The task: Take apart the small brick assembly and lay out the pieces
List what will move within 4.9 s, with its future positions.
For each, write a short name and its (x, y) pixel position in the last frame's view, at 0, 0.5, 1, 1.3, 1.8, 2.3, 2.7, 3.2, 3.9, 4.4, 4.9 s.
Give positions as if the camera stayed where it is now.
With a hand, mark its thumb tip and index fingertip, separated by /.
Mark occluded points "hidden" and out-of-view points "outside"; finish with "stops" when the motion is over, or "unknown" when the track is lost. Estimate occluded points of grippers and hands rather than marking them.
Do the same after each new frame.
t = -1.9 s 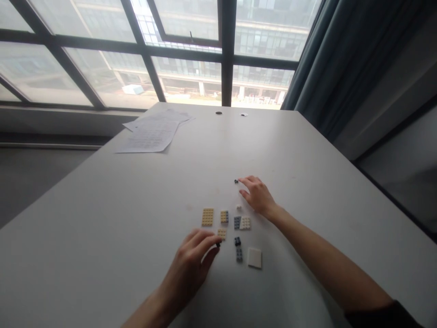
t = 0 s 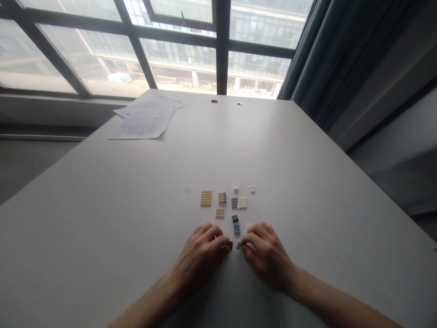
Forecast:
large tan plate: (206, 198) (206, 198) (206, 198) (206, 198) (206, 198) (206, 198) (206, 198) (206, 197) (208, 199) (272, 177) (271, 178)
left hand: (225, 245)/(229, 247) (228, 246)/(230, 249) (229, 245)/(230, 248) (231, 246)/(231, 249) (228, 244)/(232, 246) (206, 223)/(208, 223) (206, 222)/(207, 220) (208, 207)/(211, 189) (210, 204)/(213, 192) (273, 182)/(275, 170) (277, 183)/(276, 169)
right hand: (245, 246)/(242, 248) (244, 245)/(243, 248) (239, 249)/(238, 247) (238, 248)/(238, 245) (238, 245)/(236, 244) (266, 220)/(267, 227) (263, 221)/(261, 225) (263, 221)/(259, 220) (282, 216)/(279, 218) (292, 208)/(289, 209) (291, 207)/(287, 208)

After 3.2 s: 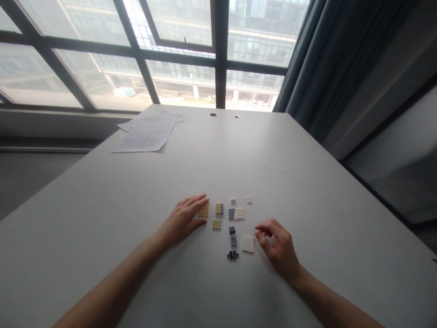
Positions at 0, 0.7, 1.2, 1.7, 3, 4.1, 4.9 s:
large tan plate: (204, 209) (206, 211) (267, 187) stops
tan and gray brick: (219, 209) (219, 209) (219, 209) (219, 209) (263, 184) (277, 192) (280, 193)
white curved piece: (249, 200) (249, 200) (249, 200) (249, 200) (249, 200) (249, 200) (293, 186)
left hand: (206, 219)/(209, 200) (208, 216)/(211, 203) (269, 192)/(271, 180) (273, 193)/(272, 180) (190, 219)/(191, 212) (191, 220)/(193, 214) (192, 222)/(195, 216)
right hand: (259, 232)/(256, 232) (278, 227)/(276, 228) (288, 218)/(285, 219) (286, 218)/(283, 219) (262, 192)/(257, 185) (272, 198)/(265, 188) (298, 191)/(290, 187)

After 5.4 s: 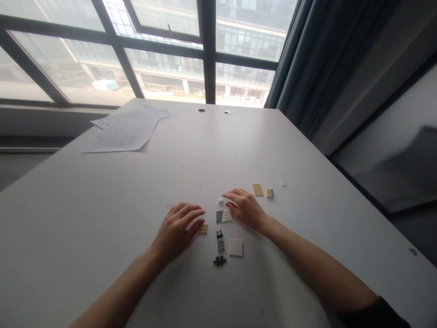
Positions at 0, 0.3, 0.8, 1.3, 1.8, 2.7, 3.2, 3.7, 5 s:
small white brick: (221, 202) (227, 197) (282, 191) stops
gray and white plate pair: (224, 216) (224, 216) (224, 216) (224, 216) (223, 213) (275, 205) (278, 205) (278, 205) hidden
left hand: (202, 220)/(205, 214) (196, 221)/(200, 218) (197, 221)/(201, 220) (198, 221)/(201, 220) (198, 221)/(201, 220) (201, 232)/(206, 222) (208, 262)/(216, 219) (273, 249)/(273, 212) (206, 261)/(211, 226)
right hand: (228, 204)/(221, 198) (231, 193)/(227, 195) (283, 190)/(279, 190) (263, 202)/(256, 197) (223, 228)/(216, 225) (281, 214)/(268, 207) (287, 224)/(277, 215) (292, 217)/(284, 210) (259, 213)/(251, 210)

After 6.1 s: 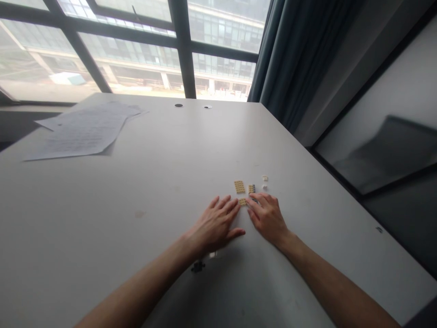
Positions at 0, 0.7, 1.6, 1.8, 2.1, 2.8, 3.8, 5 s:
white square tile: (213, 253) (213, 253) (266, 227) (275, 220) (273, 220) (271, 221) hidden hidden
small dark brick: (195, 268) (195, 268) (195, 268) (195, 268) (195, 268) (195, 268) (195, 268) (248, 223)
small dark brick: (201, 266) (201, 266) hidden hidden hidden hidden (253, 224) (253, 222)
left hand: (245, 232)/(243, 206) (187, 279)/(196, 242) (245, 278)/(251, 235) (263, 262)/(265, 225) (261, 257)/(264, 222) outside/(212, 274) (211, 257)/(211, 251) (242, 231)/(241, 224)
right hand: (249, 209)/(245, 201) (235, 248)/(225, 237) (273, 242)/(263, 230) (281, 233)/(272, 223) (280, 234)/(271, 222) (280, 237)/(272, 226) (261, 234)/(255, 225) (254, 224)/(251, 218)

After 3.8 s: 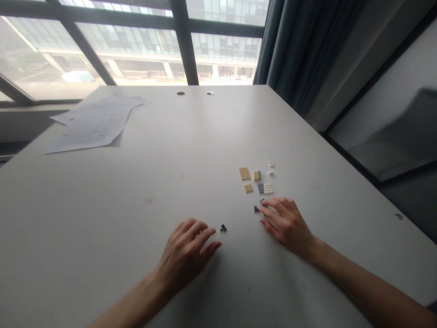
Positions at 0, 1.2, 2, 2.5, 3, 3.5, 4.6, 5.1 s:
small dark brick: (223, 228) (252, 209) (247, 213) (247, 213) (247, 213) hidden hidden hidden
left hand: (216, 239)/(216, 234) (247, 217)/(246, 209) unknown
right hand: (265, 219)/(259, 211) (258, 210)/(255, 204) (316, 223)/(281, 170) (215, 318)/(191, 253) (244, 232)/(252, 203) (237, 187)/(240, 163) (177, 241)/(189, 197) (95, 246)/(112, 200)

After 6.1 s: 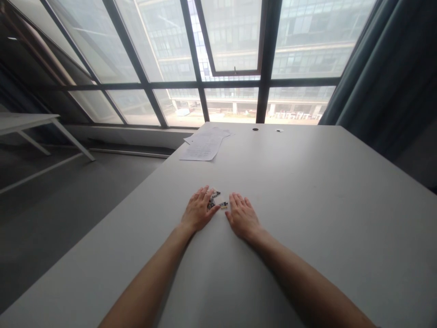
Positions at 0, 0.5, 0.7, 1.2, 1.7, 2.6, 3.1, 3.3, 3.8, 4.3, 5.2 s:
large tan plate: hidden hidden hidden (206, 207) (206, 207) (202, 203) (226, 205) (236, 206) (262, 208) (261, 209) (257, 207)
left hand: (219, 206)/(215, 190) (217, 202)/(212, 189) (209, 198)/(202, 186) (179, 203)/(195, 184) (262, 312)/(271, 248) (212, 206)/(203, 187) (259, 212)/(258, 192) (278, 221)/(278, 199) (252, 239)/(258, 213) (264, 228)/(262, 196) (258, 215)/(258, 197)
right hand: (225, 212)/(228, 195) (222, 213)/(223, 198) (244, 214)/(243, 199) (386, 225)/(341, 210) outside/(286, 260) (299, 293)/(291, 282) (283, 250)/(282, 224) (268, 234)/(276, 205) (258, 219)/(264, 194) (263, 213)/(265, 196) (260, 207)/(261, 192)

